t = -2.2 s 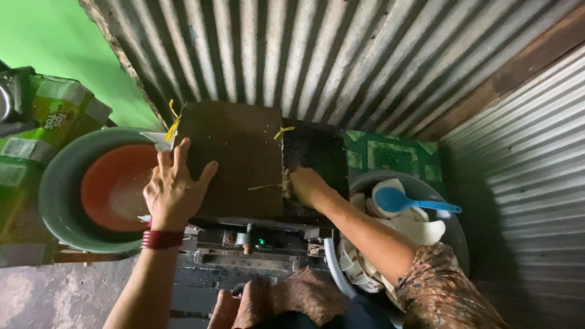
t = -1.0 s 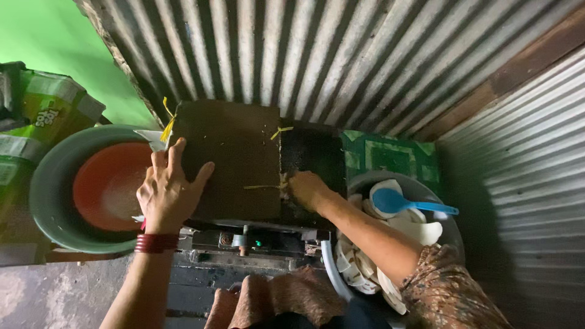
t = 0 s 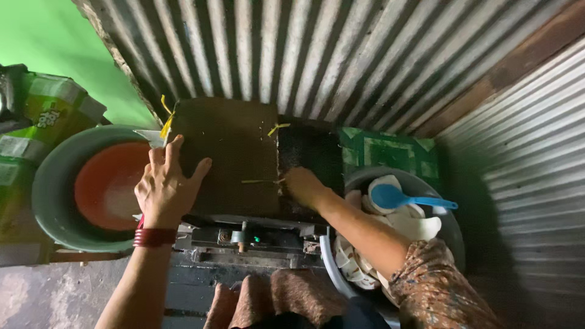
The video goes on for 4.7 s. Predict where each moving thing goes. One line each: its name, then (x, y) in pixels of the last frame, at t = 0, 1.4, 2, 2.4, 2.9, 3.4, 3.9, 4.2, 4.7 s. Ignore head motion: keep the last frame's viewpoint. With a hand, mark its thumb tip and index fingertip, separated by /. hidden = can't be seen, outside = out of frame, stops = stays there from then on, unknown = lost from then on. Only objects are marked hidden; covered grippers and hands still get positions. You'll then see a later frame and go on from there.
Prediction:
rounded white coconut piece: hidden hidden (381, 204) (290, 166) (284, 170) (283, 171) (283, 172) (284, 172) (283, 176)
right hand: (284, 193)/(289, 190) (355, 194)/(353, 187) (401, 214)/(396, 189) (295, 181)/(303, 169) (294, 168)/(287, 160) (288, 181)/(282, 161) (297, 174)/(288, 162) (292, 177)/(285, 167) (294, 181)/(289, 172)

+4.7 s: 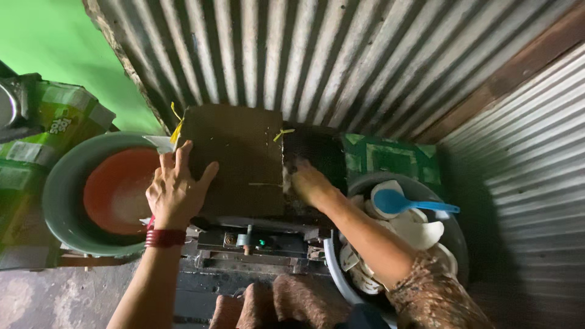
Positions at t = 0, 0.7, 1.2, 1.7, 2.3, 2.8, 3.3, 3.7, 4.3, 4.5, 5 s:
rounded white coconut piece: hidden hidden hidden hidden hidden (352, 236) (385, 206) (298, 162) (292, 164) stops
right hand: (299, 182)/(295, 173) (301, 184)/(298, 182) (296, 184)/(297, 184) (301, 185)/(300, 184) (289, 189)/(289, 188) (357, 236)/(357, 236) (396, 214)/(390, 191) (294, 163)/(293, 146) (309, 170)/(304, 162) (304, 171)/(299, 164) (299, 173)/(293, 162)

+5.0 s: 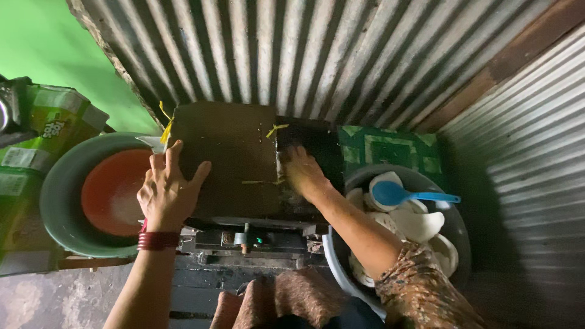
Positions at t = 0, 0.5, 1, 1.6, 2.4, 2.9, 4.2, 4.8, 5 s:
rounded white coconut piece: (284, 165) (285, 170) (284, 172) (281, 174) (283, 176) (284, 183) hidden hidden hidden
brown-speckled coconut piece: hidden hidden hidden hidden hidden hidden (389, 231) (286, 155) (287, 154)
right hand: (295, 172)/(289, 160) (299, 171)/(294, 164) (294, 174)/(293, 166) (290, 179)/(286, 177) (293, 182)/(291, 181) (288, 185)/(285, 186) (409, 236)/(403, 217) (293, 163)/(288, 139) (300, 159)/(293, 143)

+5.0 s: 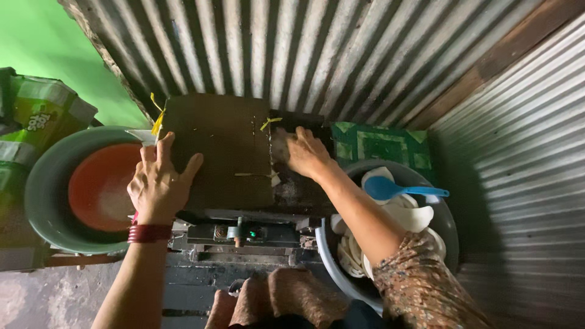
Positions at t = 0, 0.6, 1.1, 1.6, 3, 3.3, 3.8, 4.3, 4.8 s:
brown-speckled coconut piece: (282, 147) (282, 150) (278, 156) (281, 159) (280, 165) (278, 166) (278, 171) stops
right hand: (295, 153)/(288, 137) (297, 156)/(299, 154) (290, 156)/(292, 152) (287, 161)/(288, 156) (291, 175)/(288, 167) (286, 177)/(288, 158) (292, 176)/(290, 173) (284, 180)/(282, 177) (291, 177)/(287, 174)

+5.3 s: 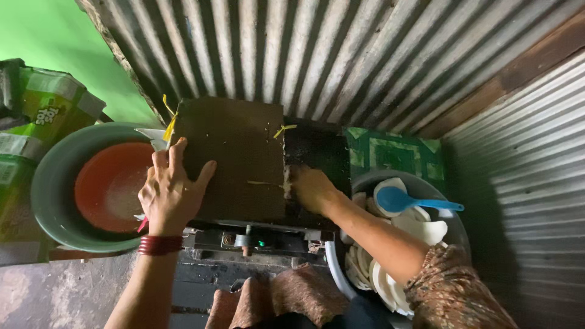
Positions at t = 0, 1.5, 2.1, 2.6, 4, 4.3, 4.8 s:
gray basin of coconut pieces: (399, 243) (399, 243) (399, 243) (399, 243) (399, 243) (400, 248) (410, 265)
blue plastic scoop: (409, 202) (409, 202) (409, 202) (409, 202) (429, 208) (478, 240) (489, 280)
small coconut scrap: hidden (296, 183) (392, 273) hidden hidden hidden hidden
cupped white coconut piece: hidden hidden (385, 273) (386, 271) (347, 240) (342, 239) (347, 245)
left hand: (214, 167)/(181, 140) (213, 167)/(181, 139) (213, 161)/(182, 142) (212, 164)/(179, 138) (222, 199)/(202, 188) (321, 258)/(317, 254) (353, 227)/(345, 224)
right hand: (294, 190)/(294, 184) (302, 180)/(301, 173) (388, 286)/(392, 249) (400, 275)/(387, 263) (436, 219)/(434, 205) (460, 244)/(456, 240) (467, 288)/(459, 292)

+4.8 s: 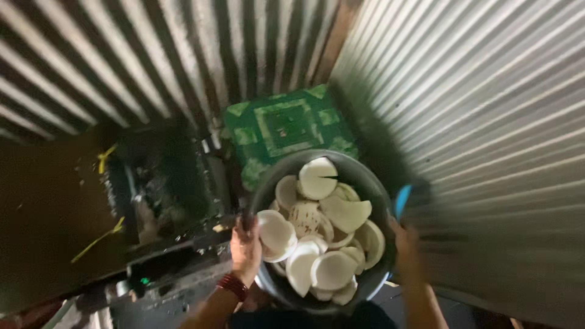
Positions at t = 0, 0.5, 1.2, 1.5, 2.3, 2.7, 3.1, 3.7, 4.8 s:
gray basin of coconut pieces: (322, 230) (339, 223) (334, 219) (335, 234) (327, 236) (321, 214) (316, 215) stops
blue plastic scoop: (401, 205) (440, 222) (441, 232) (429, 238) (421, 246) (399, 202) (348, 190) hidden (267, 172)
yellowish domed coconut piece: hidden hidden hidden hidden (309, 210) (298, 187) (296, 189) (268, 181) (155, 187)
left hand: (254, 221)/(250, 220) (257, 209)/(263, 209) (250, 211)/(255, 209) (257, 222)/(261, 211) (251, 223)/(254, 215) (254, 200)/(254, 204) (263, 261)/(246, 231) outside outside
right hand: (391, 219)/(392, 224) (421, 238)/(425, 243) (417, 250)/(417, 258) (416, 246)/(414, 256) (402, 257)/(404, 267) (391, 217)/(396, 220) (345, 206)/(348, 176) (267, 210)/(257, 155) (142, 202)/(139, 186)

